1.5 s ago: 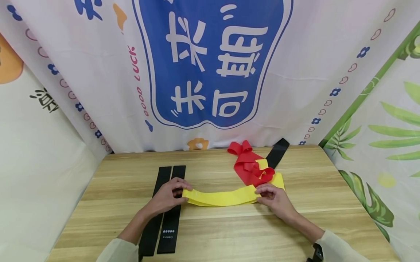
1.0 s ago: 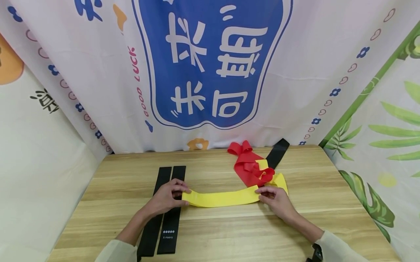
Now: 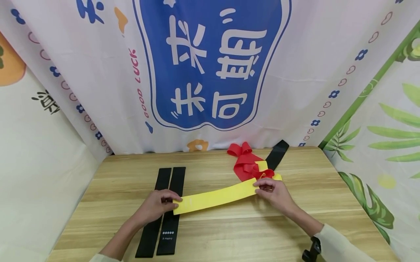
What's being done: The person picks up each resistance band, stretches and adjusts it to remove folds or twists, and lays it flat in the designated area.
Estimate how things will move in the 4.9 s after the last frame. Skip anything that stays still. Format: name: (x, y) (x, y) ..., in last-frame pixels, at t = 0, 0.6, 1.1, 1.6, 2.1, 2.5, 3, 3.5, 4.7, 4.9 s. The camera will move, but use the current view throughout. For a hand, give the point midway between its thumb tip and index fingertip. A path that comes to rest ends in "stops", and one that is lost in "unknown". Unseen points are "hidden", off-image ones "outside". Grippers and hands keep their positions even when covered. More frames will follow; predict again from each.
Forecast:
yellow resistance band: (215, 198) (211, 197) (208, 195) (206, 194) (203, 194) (200, 196) (196, 199) (193, 202) (189, 206) (189, 206)
left hand: (175, 203) (173, 212) (174, 217) (176, 223) (177, 226) (177, 230) (179, 236) (179, 239) (178, 244) (178, 244)
right hand: (248, 188) (241, 176) (234, 167) (225, 162) (217, 158) (208, 160) (200, 161) (194, 165) (189, 170) (188, 170)

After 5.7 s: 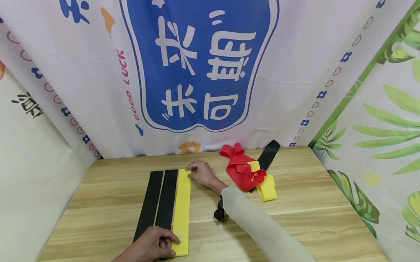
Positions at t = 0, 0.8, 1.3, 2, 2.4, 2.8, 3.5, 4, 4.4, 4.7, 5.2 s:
yellow resistance band: (182, 210) (177, 199) stops
left hand: (172, 249) (177, 231) (182, 213) (191, 193) (197, 181) (204, 173) (218, 166) (223, 165) (225, 164) (223, 164) (217, 164)
right hand: (181, 172) (186, 172) (194, 173) (216, 170) (231, 167) (243, 167) (252, 172) (253, 175) (253, 178) stops

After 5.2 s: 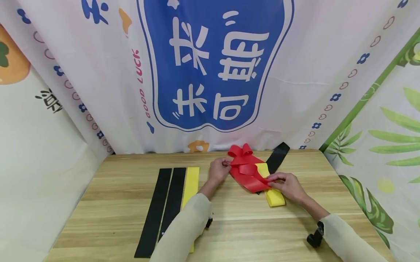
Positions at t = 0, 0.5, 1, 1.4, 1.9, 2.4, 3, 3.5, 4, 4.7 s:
red resistance band: (249, 178) (247, 178) (245, 179) (247, 179) (248, 181) (248, 185) (246, 191) (243, 201) (242, 202) (240, 202)
left hand: (225, 164) (218, 166) (216, 168) (222, 166) (225, 164) (224, 170) (217, 178) (212, 187) (209, 191) (208, 191)
right hand: (262, 181) (263, 183) (264, 184) (264, 185) (266, 184) (269, 185) (270, 192) (265, 200) stops

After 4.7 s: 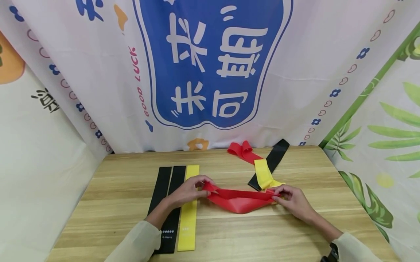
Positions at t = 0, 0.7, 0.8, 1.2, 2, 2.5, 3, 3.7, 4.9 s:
red resistance band: (240, 201) (238, 195) (239, 195) (240, 196) (238, 193) (238, 192) (238, 193) (239, 201) (237, 194)
left hand: (207, 189) (204, 187) (204, 186) (202, 185) (200, 187) (201, 186) (202, 186) (200, 186) (195, 186)

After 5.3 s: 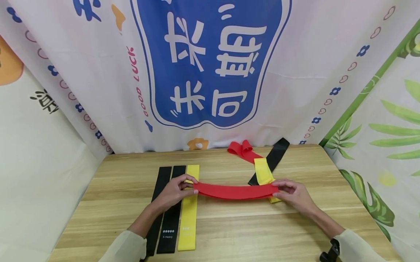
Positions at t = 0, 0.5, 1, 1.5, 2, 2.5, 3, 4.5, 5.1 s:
red resistance band: (236, 192) (234, 192) (232, 189) (230, 189) (229, 188) (226, 187) (224, 185) (216, 188) (213, 192)
left hand: (193, 186) (191, 191) (190, 189) (189, 192) (189, 194) (189, 198) (189, 201) (196, 219) (198, 226)
right hand: (266, 189) (264, 187) (264, 184) (262, 177) (258, 171) (253, 165) (245, 158) (222, 149) (214, 153)

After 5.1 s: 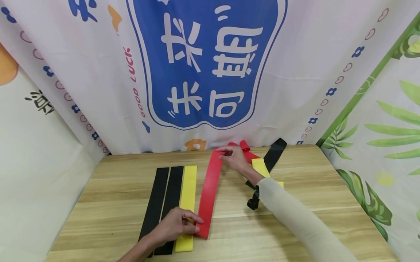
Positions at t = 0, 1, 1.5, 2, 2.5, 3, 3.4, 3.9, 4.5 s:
red resistance band: (209, 192) (205, 201) (204, 205) stops
left hand: (195, 227) (193, 236) (192, 242) (193, 244) (195, 238) (202, 224) (207, 213) (209, 193) (227, 181)
right hand: (211, 154) (201, 163) (199, 165) (199, 166) (201, 165) (210, 161) (222, 158) (239, 161) (260, 166)

